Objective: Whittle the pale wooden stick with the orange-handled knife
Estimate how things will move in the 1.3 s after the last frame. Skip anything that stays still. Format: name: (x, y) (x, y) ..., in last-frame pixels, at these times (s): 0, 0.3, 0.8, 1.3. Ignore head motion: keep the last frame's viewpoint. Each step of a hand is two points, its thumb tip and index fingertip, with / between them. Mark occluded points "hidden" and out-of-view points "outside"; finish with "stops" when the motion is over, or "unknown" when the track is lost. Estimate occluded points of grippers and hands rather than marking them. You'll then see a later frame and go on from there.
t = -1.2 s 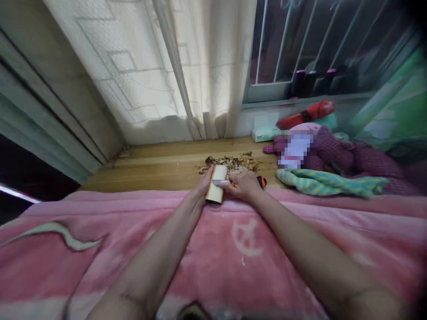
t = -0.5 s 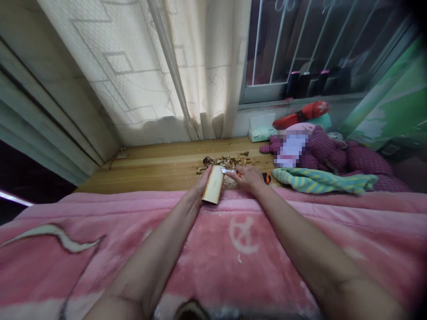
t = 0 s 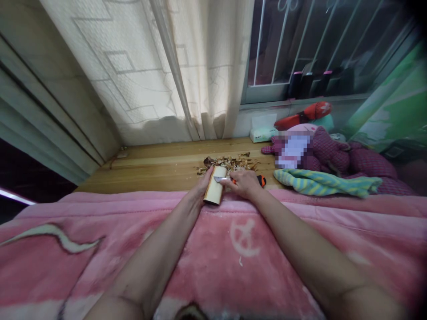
orange and black utility knife: (241, 180) (251, 175) (242, 181) (239, 183)
right hand: (221, 181)/(232, 182) (230, 171)/(240, 174) (222, 179)/(232, 180) (218, 187)/(229, 185)

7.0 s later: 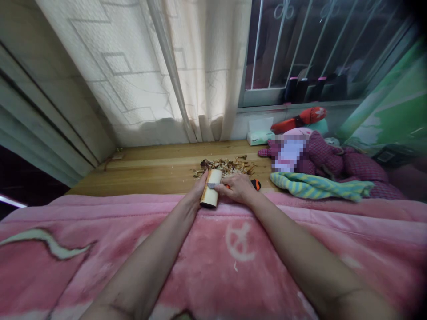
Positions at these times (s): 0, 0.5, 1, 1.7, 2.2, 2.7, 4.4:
orange and black utility knife: (235, 186) (249, 179) (237, 183) (234, 187) (244, 177) (238, 183) (246, 180)
right hand: (216, 186)/(225, 187) (229, 171)/(237, 177) (217, 184)/(225, 184) (215, 188)/(224, 187) (226, 174)/(235, 177) (218, 182)/(227, 183) (230, 172)/(233, 174)

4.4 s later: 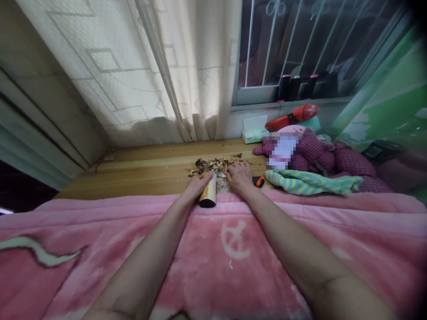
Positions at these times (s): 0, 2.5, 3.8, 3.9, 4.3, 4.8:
pale wooden stick: (209, 191) (217, 193) (212, 191) (211, 190) (206, 184) (209, 184)
orange and black utility knife: (242, 179) (250, 182) (243, 180) (243, 179) (245, 172) (241, 177)

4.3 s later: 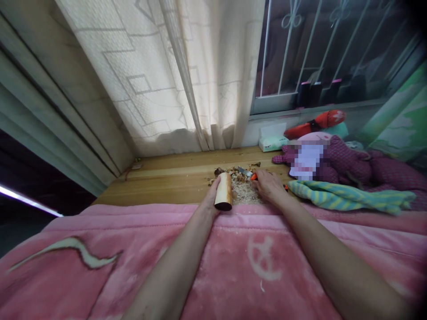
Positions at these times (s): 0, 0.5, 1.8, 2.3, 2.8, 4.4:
orange and black utility knife: (264, 180) (260, 185) (255, 190) (248, 197) (259, 186) (259, 187)
left hand: (221, 177)/(230, 182) (221, 177)/(232, 182) (226, 177)/(236, 186) (225, 177)/(237, 185) (226, 177)/(237, 187) (225, 177)/(237, 188)
right hand: (253, 181)/(254, 176) (241, 185)/(245, 183) (238, 189)/(245, 190) (232, 199)/(239, 198) (241, 184)/(248, 188) (241, 185)/(249, 187)

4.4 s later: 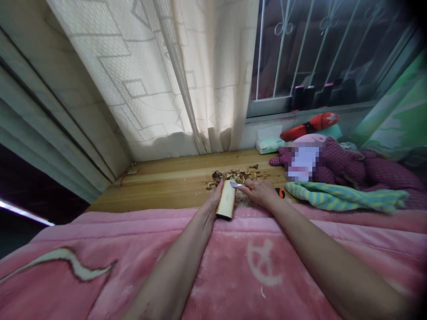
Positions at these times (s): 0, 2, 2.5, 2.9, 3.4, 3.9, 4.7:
orange and black utility knife: (258, 189) (261, 190) (257, 193) (254, 197) (269, 201) (271, 207) (257, 214)
right hand: (239, 188)/(247, 190) (243, 186)/(251, 189) (238, 193)/(247, 196) (233, 198)/(241, 195) (246, 197)/(254, 195) (245, 203)/(253, 200) (234, 217)/(239, 210)

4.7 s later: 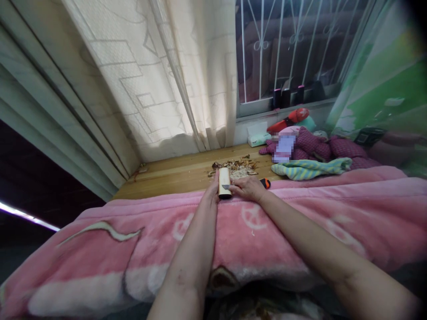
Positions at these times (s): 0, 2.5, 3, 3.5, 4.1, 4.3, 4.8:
orange and black utility knife: (247, 186) (250, 179) (247, 184) (249, 178) (246, 181) (245, 184) (251, 176)
right hand: (229, 188)/(234, 187) (232, 179)/(239, 181) (229, 185)/(235, 185) (231, 178)/(238, 180) (230, 182)/(237, 183) (229, 186)/(234, 185) (232, 174)/(239, 177)

